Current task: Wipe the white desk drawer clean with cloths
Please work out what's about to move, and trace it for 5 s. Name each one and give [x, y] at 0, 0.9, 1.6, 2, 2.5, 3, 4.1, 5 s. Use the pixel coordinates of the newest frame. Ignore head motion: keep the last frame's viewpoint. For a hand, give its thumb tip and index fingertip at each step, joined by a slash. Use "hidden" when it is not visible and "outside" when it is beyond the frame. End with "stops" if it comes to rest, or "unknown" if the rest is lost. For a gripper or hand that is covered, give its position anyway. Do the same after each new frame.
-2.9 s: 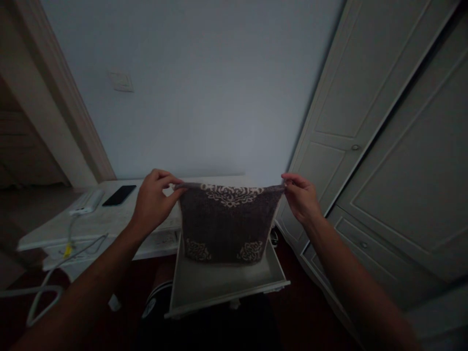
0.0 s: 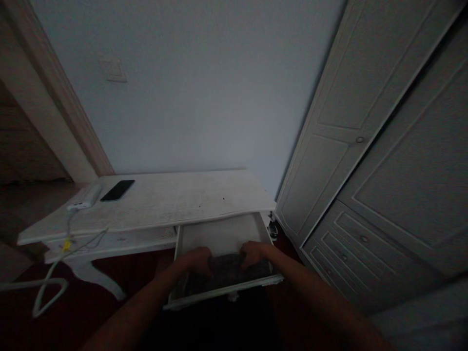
gray-brown patterned cloth: [227, 269] [197, 242] [188, 273] [212, 253] [237, 240] [226, 228] [214, 274] [245, 236]
left hand: [213, 272]/[210, 266] [190, 241]/[180, 242] [167, 279]/[167, 276] [215, 290]/[215, 262] [184, 276]/[173, 260] [175, 276]/[174, 259] [175, 270]/[173, 261] [176, 270]/[173, 260]
right hand: [243, 274]/[243, 261] [213, 276]/[215, 258] [215, 302]/[221, 286] [213, 253]/[210, 244] [230, 275]/[231, 237] [209, 233]/[224, 215] [213, 284]/[211, 282] [234, 223]/[236, 219]

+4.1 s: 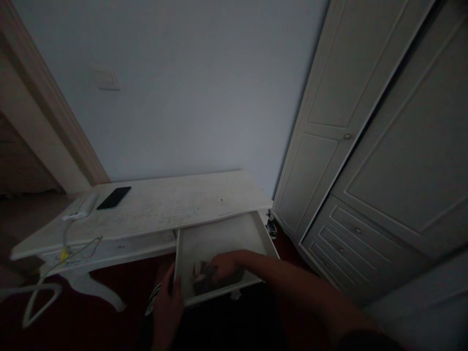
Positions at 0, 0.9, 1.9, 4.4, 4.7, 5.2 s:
gray-brown patterned cloth: [215, 275] [244, 236] [206, 257] [207, 253] [183, 254] [260, 238]
white desk drawer: [222, 251] [222, 254] [223, 244] [222, 231] [225, 233] [222, 236]
left hand: [176, 274]/[174, 265] [176, 274]/[173, 265] [193, 285]/[190, 281] [190, 240]/[197, 245] [180, 240]/[188, 229] [197, 253]/[196, 254]
right hand: [215, 285]/[212, 283] [232, 223]/[235, 220] [202, 278]/[198, 260] [210, 251]/[213, 238] [178, 261]/[182, 248] [261, 226]/[259, 219]

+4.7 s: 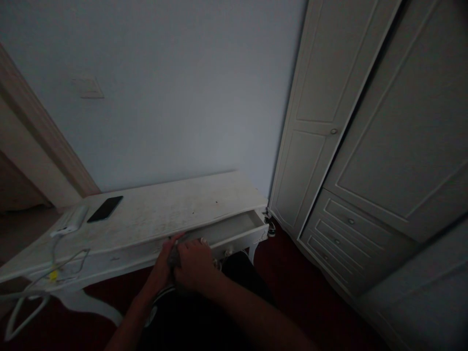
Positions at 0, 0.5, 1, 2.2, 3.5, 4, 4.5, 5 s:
gray-brown patterned cloth: [179, 259] [257, 236] [200, 255] [223, 285] hidden [209, 265] [211, 260] [281, 215]
white desk drawer: [221, 235] [218, 238] [222, 232] [218, 237] hidden [208, 204] [204, 202] [203, 202]
left hand: [176, 245]/[184, 234] [194, 257]/[193, 258] [167, 241]/[182, 232] [237, 250]/[231, 243] unknown
right hand: [175, 267]/[179, 253] [256, 224]/[255, 218] [187, 256]/[190, 245] [224, 268]/[223, 260] unknown

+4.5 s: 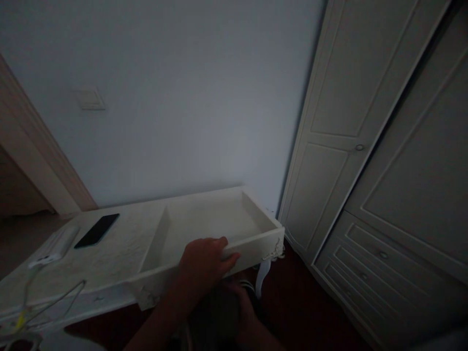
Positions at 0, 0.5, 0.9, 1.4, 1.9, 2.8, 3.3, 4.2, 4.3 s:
gray-brown patterned cloth: [214, 318] [303, 254] [273, 239] [244, 202] [204, 209] [173, 220] [174, 225] [146, 278] [143, 277]
left hand: [235, 253]/[222, 253] [227, 252]/[221, 254] [226, 253]/[223, 259] [228, 256]/[226, 258] [233, 260]/[229, 260] [162, 210]/[159, 211] [170, 209]/[166, 211] [153, 254]/[148, 260] [154, 253]/[148, 265]
right hand: [225, 279]/[213, 279] [319, 250]/[319, 243] [259, 212]/[259, 212] [227, 187]/[231, 187] [180, 197]/[185, 199] [156, 242]/[148, 242] [221, 274]/[229, 254] stops

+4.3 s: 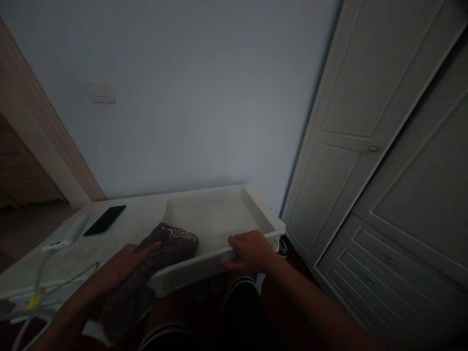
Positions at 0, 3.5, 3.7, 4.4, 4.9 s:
gray-brown patterned cloth: [148, 268] hidden [202, 233] [208, 252] [224, 246]
white desk drawer: [212, 229] [220, 243] [220, 243] [217, 230] [216, 229]
right hand: [221, 270]/[234, 248] [219, 234]/[226, 203] [229, 227]/[232, 200] [207, 265]/[215, 233] [233, 250]/[244, 231]

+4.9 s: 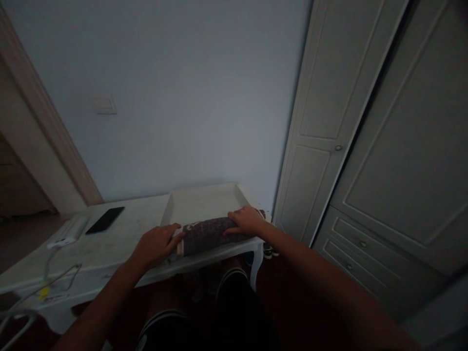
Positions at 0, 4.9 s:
gray-brown patterned cloth: [216, 233] [164, 226]
left hand: [182, 231]/[180, 231] [216, 238]/[221, 234]
right hand: [223, 235]/[233, 220] [141, 246]/[152, 232]

